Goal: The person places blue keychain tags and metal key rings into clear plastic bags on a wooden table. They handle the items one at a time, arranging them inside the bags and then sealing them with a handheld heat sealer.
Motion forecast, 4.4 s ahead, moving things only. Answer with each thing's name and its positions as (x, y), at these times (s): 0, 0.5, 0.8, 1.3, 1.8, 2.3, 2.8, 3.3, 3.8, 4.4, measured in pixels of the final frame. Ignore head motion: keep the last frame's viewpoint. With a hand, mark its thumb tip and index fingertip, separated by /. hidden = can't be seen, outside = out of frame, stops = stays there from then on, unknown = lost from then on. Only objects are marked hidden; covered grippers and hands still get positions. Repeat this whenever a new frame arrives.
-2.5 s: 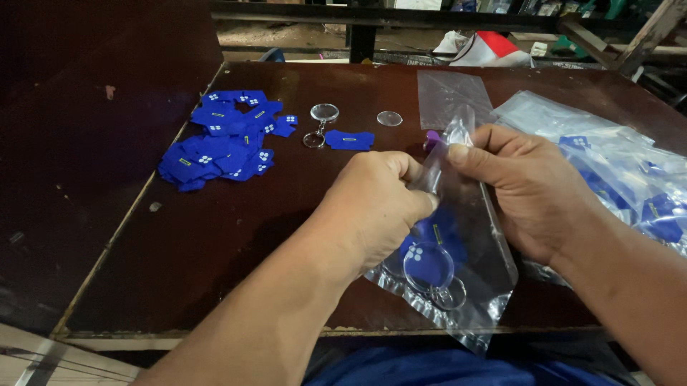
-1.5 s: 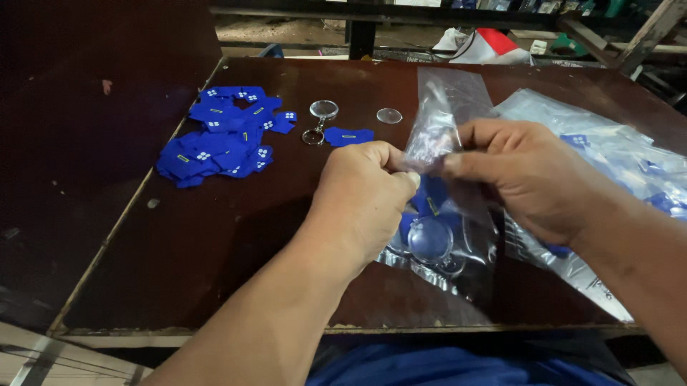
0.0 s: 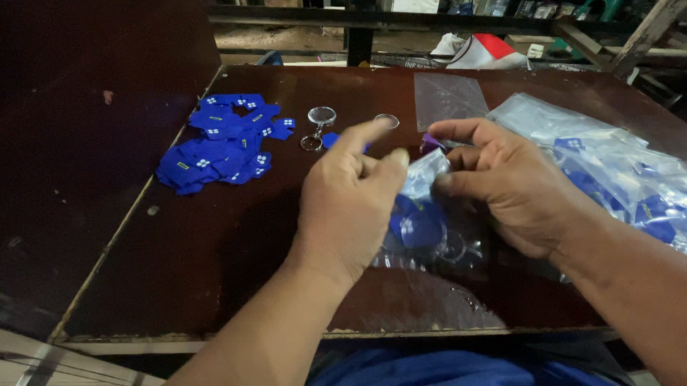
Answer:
clear bag filled with blue tags and key ring: (429, 220) (431, 231) (423, 213) (418, 202) (418, 204) (420, 198) (421, 194) (429, 211) (436, 226) (434, 223)
purple and metal stapler-style sealer: (435, 144) (435, 144) (435, 144) (435, 144) (452, 119) (487, 112) hidden hidden hidden (440, 144)
left hand: (400, 155)/(397, 125) (409, 182)/(406, 198) (396, 165)/(395, 182) (393, 167)/(392, 186) (397, 171)/(393, 189) (397, 166)/(396, 181) (397, 164)/(397, 173) (410, 169)/(406, 183) (413, 178)/(414, 180) (400, 179)/(415, 162)
right hand: (434, 184)/(431, 132) (430, 195)/(418, 141) (428, 183)/(421, 177) (475, 139)/(479, 106) (469, 132)/(475, 151) (459, 125)/(465, 137) (451, 124)/(422, 140) (421, 160)/(420, 156) (423, 173)/(420, 167) (450, 178)/(435, 165)

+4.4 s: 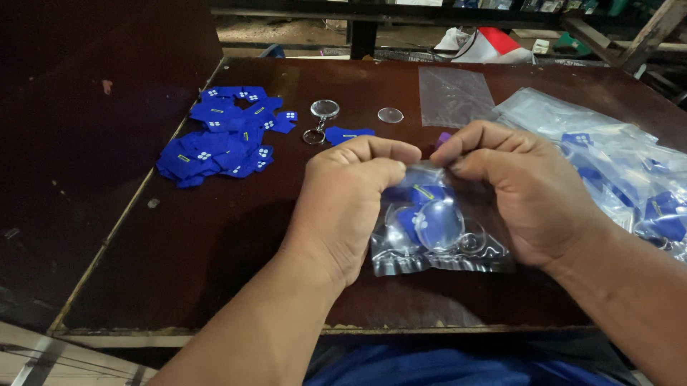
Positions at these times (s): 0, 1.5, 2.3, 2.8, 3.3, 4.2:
clear bag filled with blue tags and key ring: (438, 220) (441, 214) (445, 222) (458, 222) (422, 184) (534, 152)
purple and metal stapler-style sealer: (445, 139) (478, 106) (441, 126) (463, 124) (475, 163) (467, 185)
left hand: (404, 175)/(420, 157) (404, 173)/(414, 176) (419, 173)/(403, 186) (456, 183)/(434, 199) (399, 162)/(400, 167) (406, 171)/(412, 165)
right hand: (455, 174)/(440, 160) (503, 47)/(463, 88) (471, 57)/(437, 114) (488, 55)/(459, 119) (485, 107)/(503, 155) (534, 100)/(517, 89)

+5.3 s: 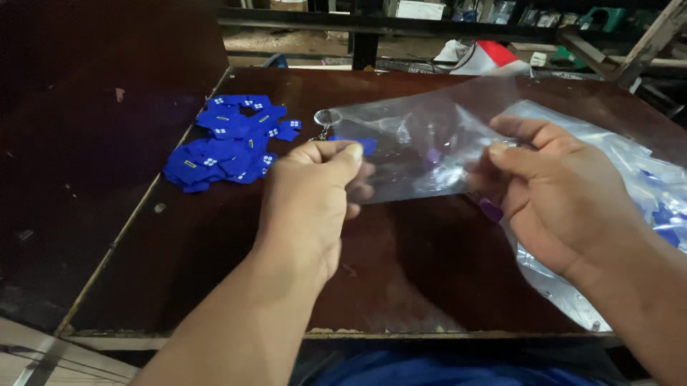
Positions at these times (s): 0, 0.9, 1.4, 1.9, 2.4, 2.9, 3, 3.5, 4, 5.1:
empty clear plastic bag: (424, 145) (419, 183) (392, 216) (386, 232) (403, 236) (385, 244) (382, 246) (380, 232) (381, 233) (384, 212)
clear round keychain with metal ring: (325, 127) (325, 127) (325, 127) (325, 127) (325, 127) (330, 123) (339, 133) (376, 147) (375, 146) (460, 88)
left hand: (357, 148)/(361, 151) (424, 124)/(384, 102) (377, 149)/(367, 187) (377, 184)/(356, 199) (362, 196)/(370, 201) (339, 188)/(370, 207) (345, 190)/(366, 207) (373, 174)/(358, 194) (373, 177)/(360, 199) (352, 159)/(361, 166)
right hand: (496, 153)/(499, 124) (431, 93)/(444, 102) (430, 141)/(425, 144) (431, 162)/(428, 187) (315, 124)/(369, 155) (357, 159)/(345, 156) (379, 145)/(368, 146) (403, 149)/(401, 140) (401, 164)/(399, 153) (488, 67)/(476, 56)

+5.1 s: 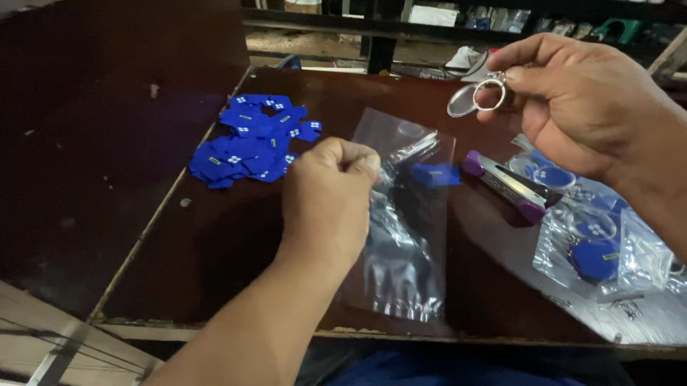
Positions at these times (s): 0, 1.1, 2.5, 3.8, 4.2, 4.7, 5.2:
empty clear plastic bag: (403, 214) (410, 173) (425, 197) (426, 207) stops
clear round keychain with metal ring: (478, 95) (474, 161) (497, 111) (460, 141) (433, 157) (463, 110) (477, 85)
left hand: (370, 162)/(379, 169) (380, 134)/(387, 134) (404, 164)/(399, 171) (403, 165)/(414, 158) (401, 165)/(412, 163) (393, 152)/(397, 169) (398, 154)/(399, 168)
right hand: (507, 76)/(495, 65) (486, 167)/(471, 158) (529, 66)/(503, 51) (482, 95)/(437, 81) (452, 133)/(412, 130) (495, 51)/(473, 32) (520, 22)/(512, 4)

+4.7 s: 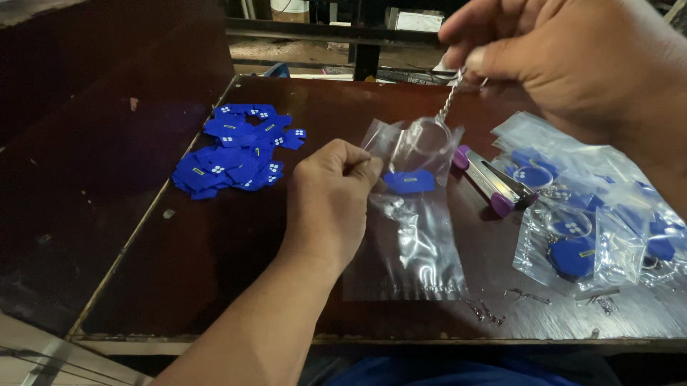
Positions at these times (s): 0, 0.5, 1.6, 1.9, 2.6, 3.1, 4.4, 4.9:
empty clear plastic bag: (410, 212) (409, 212) (396, 198) (389, 198) (393, 194) (394, 192) (411, 196) (405, 196)
clear round keychain with metal ring: (441, 118) (454, 94) (434, 191) (437, 196) (445, 208) (451, 216) (448, 105) (446, 164)
left hand: (376, 160)/(380, 177) (381, 162)/(382, 175) (359, 160)/(362, 163) (360, 158)/(360, 148) (354, 151)/(368, 156) (361, 149)/(371, 161) (380, 159)/(380, 181) (379, 160)/(383, 167)
right hand: (470, 62)/(447, 43) (492, 33)/(484, 16) (448, 179)/(421, 157) (427, 197)/(419, 182) (434, 183)/(459, 170) (445, 188)/(469, 188) (459, 100)/(435, 121) (431, 127)/(413, 157)

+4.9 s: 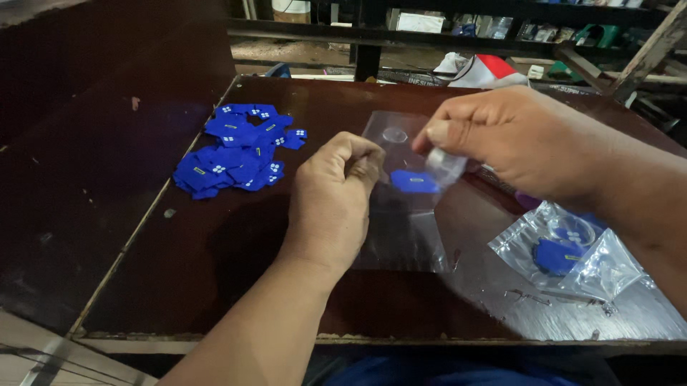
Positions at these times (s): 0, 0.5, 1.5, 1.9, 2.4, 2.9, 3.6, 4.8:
empty clear plastic bag: (406, 195) (407, 196) (418, 203) (407, 188) (385, 178) stops
clear round keychain with metal ring: (447, 163) (454, 158) (404, 249) (381, 293) (381, 293) (415, 261) (425, 283) (410, 280)
left hand: (380, 159)/(384, 166) (378, 156)/(383, 171) (383, 172)/(393, 171) (377, 163)/(385, 160) (358, 154)/(365, 156) stops
right hand: (432, 126)/(413, 156) (483, 139)/(429, 115) (434, 112)/(410, 91) (427, 135)/(422, 75) (398, 246)/(402, 241) (424, 257)/(409, 252) (435, 279)/(405, 257) (428, 290)/(401, 269)

